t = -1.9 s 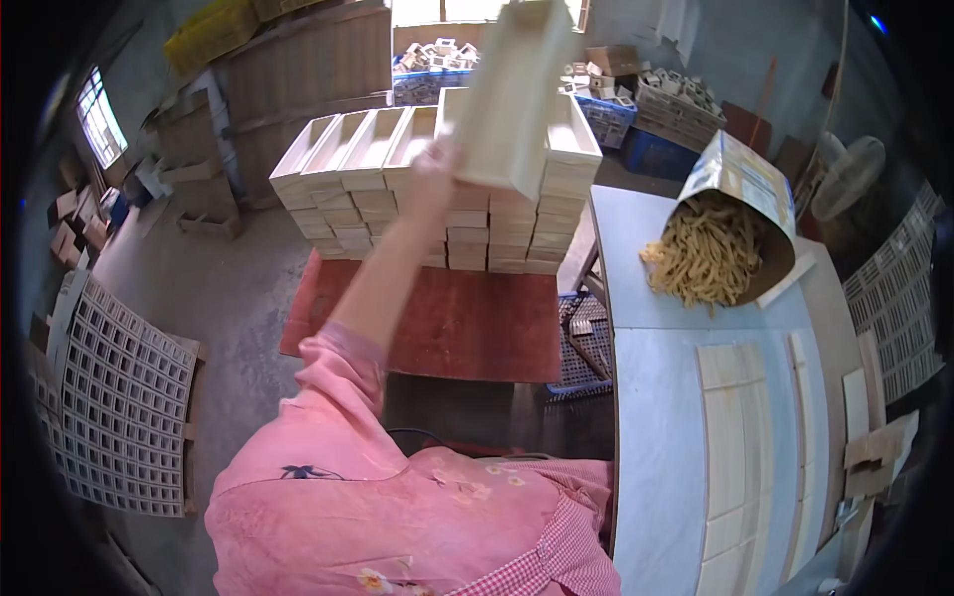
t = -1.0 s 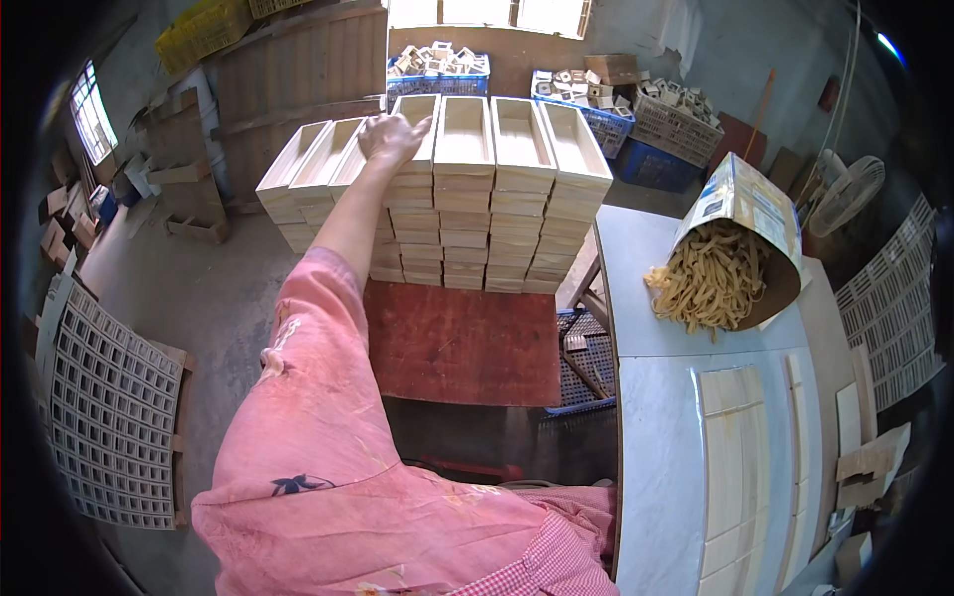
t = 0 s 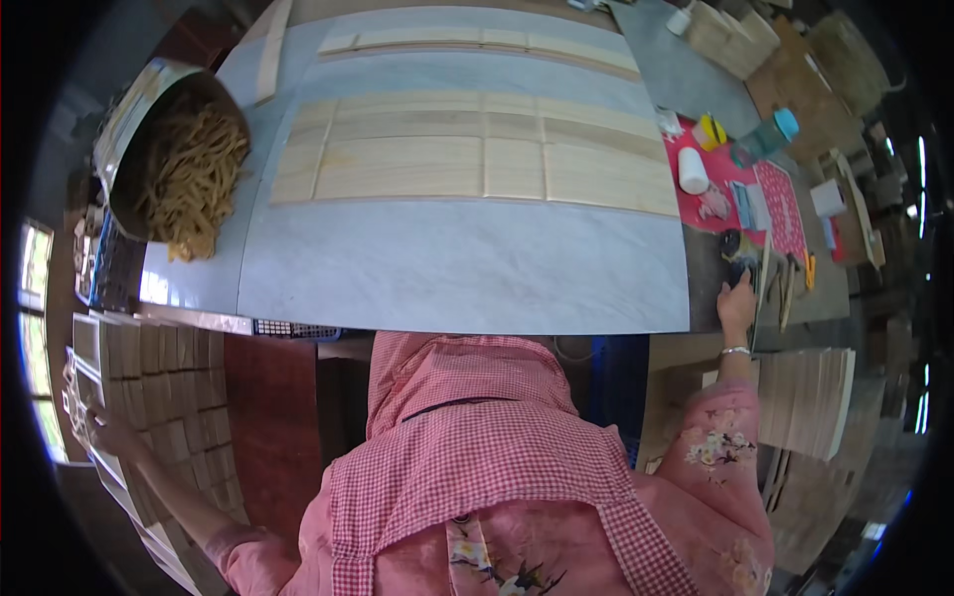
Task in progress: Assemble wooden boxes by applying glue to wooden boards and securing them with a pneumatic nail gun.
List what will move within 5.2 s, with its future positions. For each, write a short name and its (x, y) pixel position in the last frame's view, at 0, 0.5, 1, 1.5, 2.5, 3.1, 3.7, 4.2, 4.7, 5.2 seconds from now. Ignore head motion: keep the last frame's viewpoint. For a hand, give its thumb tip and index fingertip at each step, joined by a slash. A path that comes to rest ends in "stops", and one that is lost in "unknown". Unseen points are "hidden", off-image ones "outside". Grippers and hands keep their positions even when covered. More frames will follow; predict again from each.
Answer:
grooved wooden strip that folds into a box frame: (480, 179) (468, 206) (460, 214) (499, 169) (490, 234) (499, 243) (515, 247) (530, 271) (512, 283) (520, 266)
tan rubber band: hidden hidden hidden hidden hidden hidden hidden hidden (255, 174) (390, 157)
left hand: (94, 393)/(96, 396) (335, 195)/(325, 181) (288, 203)/(298, 181) (356, 250)/(369, 225) (378, 238)/(385, 227) (386, 314)/(380, 233) (387, 302)/(381, 231) (406, 307)/(406, 243) (400, 306)/(394, 233) (394, 308)/(387, 231)
right hand: (730, 290)/(749, 278) (617, 234)/(627, 215) (641, 245)/(643, 222) (608, 250)/(608, 231) (463, 296)/(465, 290) (450, 301)/(457, 287) (381, 305)/(385, 295) (306, 239)/(287, 228) (267, 174)/(271, 173) (405, 153)/(399, 144)

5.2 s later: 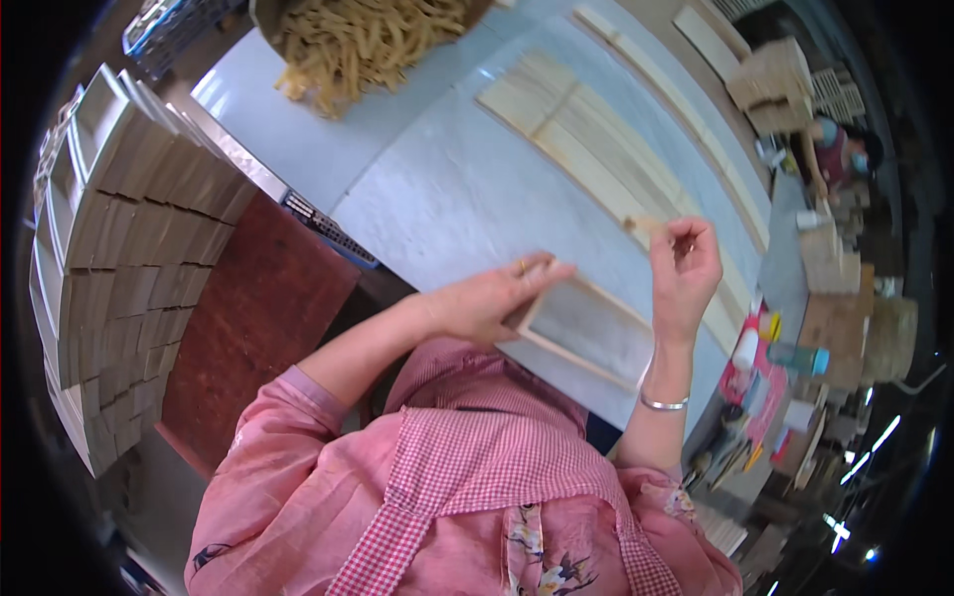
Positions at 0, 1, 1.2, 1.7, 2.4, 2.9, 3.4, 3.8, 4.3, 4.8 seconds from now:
grooved wooden strip that folds into a box frame: (589, 328) (616, 333) (602, 327) (590, 323) (595, 324) (593, 327) (594, 324) (593, 332) (595, 336) (605, 316)
tan rubber band: (644, 226) (564, 289) (565, 290) (628, 334) (576, 349) (573, 351) (579, 356) hidden hidden hidden
left hand: (512, 326)/(570, 265) (516, 337)/(551, 260) (514, 330)/(550, 255) (502, 331)/(538, 255) (516, 323)/(528, 286) (513, 305)/(518, 309) (513, 294)/(521, 282) (517, 327)/(524, 280) (513, 331)/(518, 286) (545, 274)/(538, 278)
right hand: (659, 237)/(665, 229) (544, 339)/(554, 332) (520, 369)/(527, 359) (663, 405)/(670, 389) (653, 378)/(667, 353) (653, 376)/(667, 351) (655, 373)/(671, 353) (651, 390)/(657, 371) (645, 394)/(653, 373) (689, 344)/(691, 340)

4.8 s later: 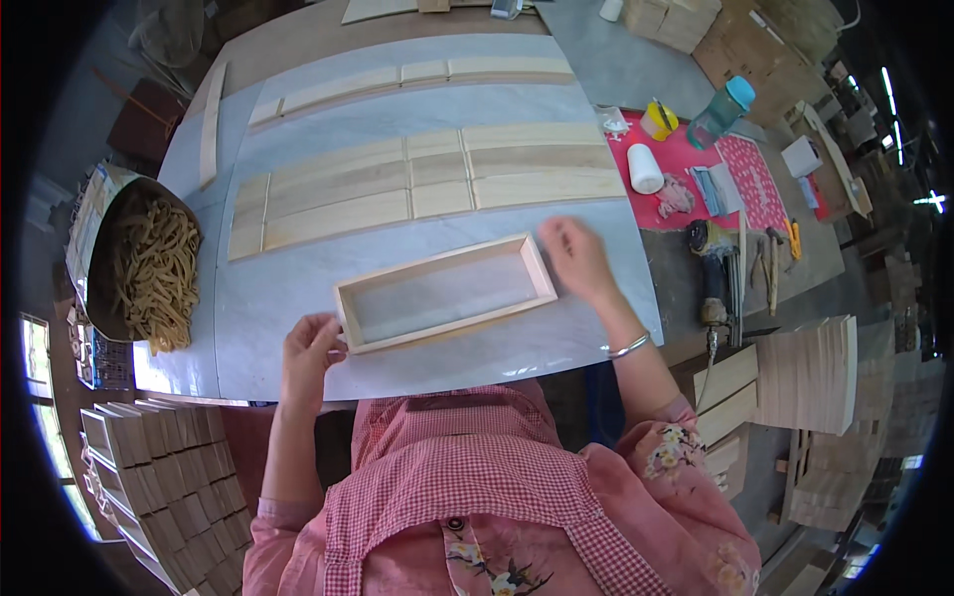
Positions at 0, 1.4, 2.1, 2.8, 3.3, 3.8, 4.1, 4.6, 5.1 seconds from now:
white glue bottle with red nozzle: (644, 167) (421, 330) (393, 284) (492, 267) (553, 270) (606, 272) (621, 313) (459, 355) (457, 355)
left hand: (329, 324)/(334, 328) (472, 376)/(461, 352) (474, 382)/(460, 358) (473, 384)/(456, 362) (471, 385)/(453, 362) (472, 384)/(455, 359) (470, 383)/(452, 362) (474, 384)/(461, 357) (475, 389)/(462, 357)
right hand: (550, 235)/(556, 227) (441, 337)/(444, 279) (409, 291)/(414, 244) (499, 273)/(520, 231) unknown

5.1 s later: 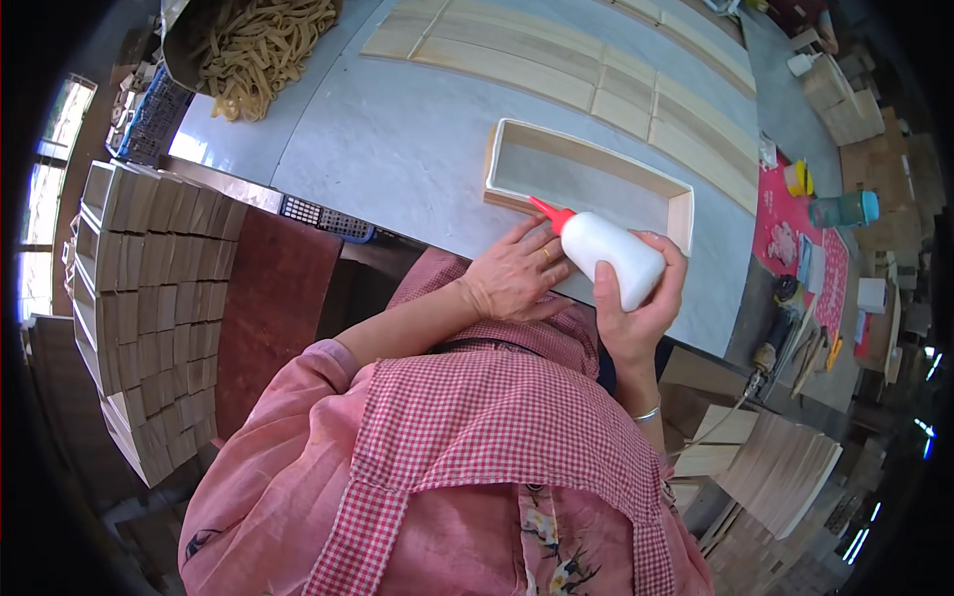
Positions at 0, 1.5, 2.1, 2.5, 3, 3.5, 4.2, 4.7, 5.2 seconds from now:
grooved wooden strip that folds into a box frame: (593, 188) (593, 188) (593, 188) (593, 188) (593, 188) (593, 188) (593, 188) (566, 210) (555, 210)
white glue bottle with red nozzle: (608, 256) (773, 254) (775, 207) stops
flat wooden base board: hidden hidden (734, 432) (731, 440) (725, 422) (770, 452) (602, 182) (589, 172) (588, 176)
left hand: (561, 303)/(566, 265) (547, 303)/(556, 277) (521, 294)/(540, 276) (522, 290)/(547, 276) (554, 306)/(577, 293) (488, 231)/(470, 166) (477, 176)/(478, 137) (481, 160)/(478, 152) (475, 162)/(473, 153)
right hand: (600, 269)/(645, 237) (763, 261)/(785, 270) (778, 233)/(776, 234) (755, 411)/(756, 426) (713, 404)/(705, 425) (745, 435)/(743, 450) (678, 282)/(691, 201) (665, 260)/(670, 190) (648, 253)/(656, 198)

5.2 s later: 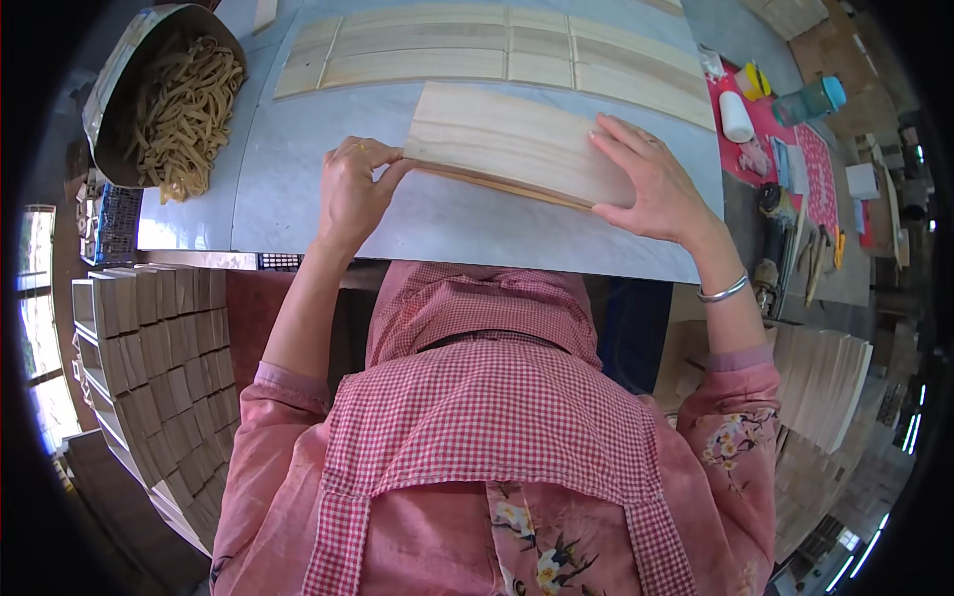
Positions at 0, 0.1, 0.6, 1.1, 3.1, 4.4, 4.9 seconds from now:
grooved wooden strip that folds into a box frame: (499, 185) (502, 184) (520, 188) (519, 187) (532, 188) (543, 199) (579, 212)
flat wooden base board: (519, 142) (521, 141) (531, 144) (533, 143) (531, 155) (544, 154) (580, 165)
yellow pneumatic nail gun: (772, 216) (772, 216) (772, 216) (772, 216) (797, 215) (729, 229) (699, 225)
left hand: (404, 165)/(399, 157) (404, 164)/(399, 156) (400, 163)/(395, 153) (398, 161)/(394, 152) (607, 193)/(605, 153) (469, 175)/(474, 126) (517, 194)/(522, 141)
right hand: (606, 200)/(597, 142) (604, 198)/(595, 144) (644, 223)/(649, 216) (637, 219)/(642, 225) (779, 236)/(783, 248) (710, 267)/(718, 272) (682, 264)/(692, 268)

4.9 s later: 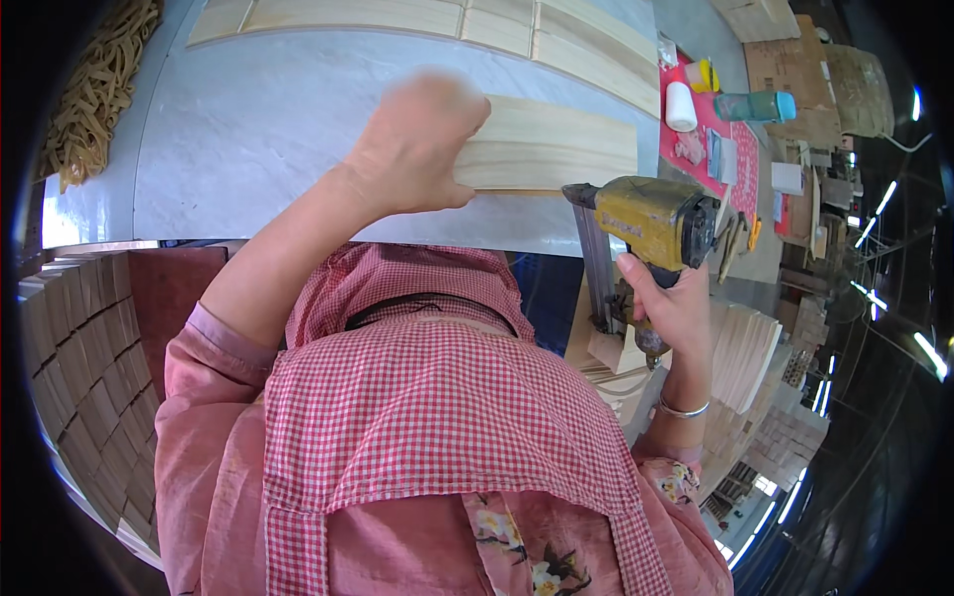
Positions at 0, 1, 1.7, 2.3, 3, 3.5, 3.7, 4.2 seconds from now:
grooved wooden strip that folds into a box frame: (519, 191) (506, 174) (495, 178) (324, 193) (331, 169) (332, 176) (329, 179) (334, 185)
flat wooden base board: (529, 145) (516, 140) (515, 141) (310, 179) (341, 123) (345, 129) (343, 129) (347, 137)
yellow pneumatic nail gun: (650, 226) (547, 228) (541, 230) (563, 231) (535, 250) (527, 262) (528, 262) (530, 251)
left hand: (456, 168)/(471, 112) (422, 183)/(431, 129) (425, 184)/(429, 131) (303, 313)/(241, 248) (237, 90)/(200, 76) (234, 95)/(206, 86) (238, 97)/(205, 86) (242, 100)/(199, 95)
right hand: (626, 259)/(633, 261) (540, 273)/(552, 244) (524, 285)/(540, 246) (560, 270)/(570, 234) (538, 288)/(552, 248) (521, 311)/(540, 260) (524, 303)/(538, 266) (527, 279)/(546, 253)

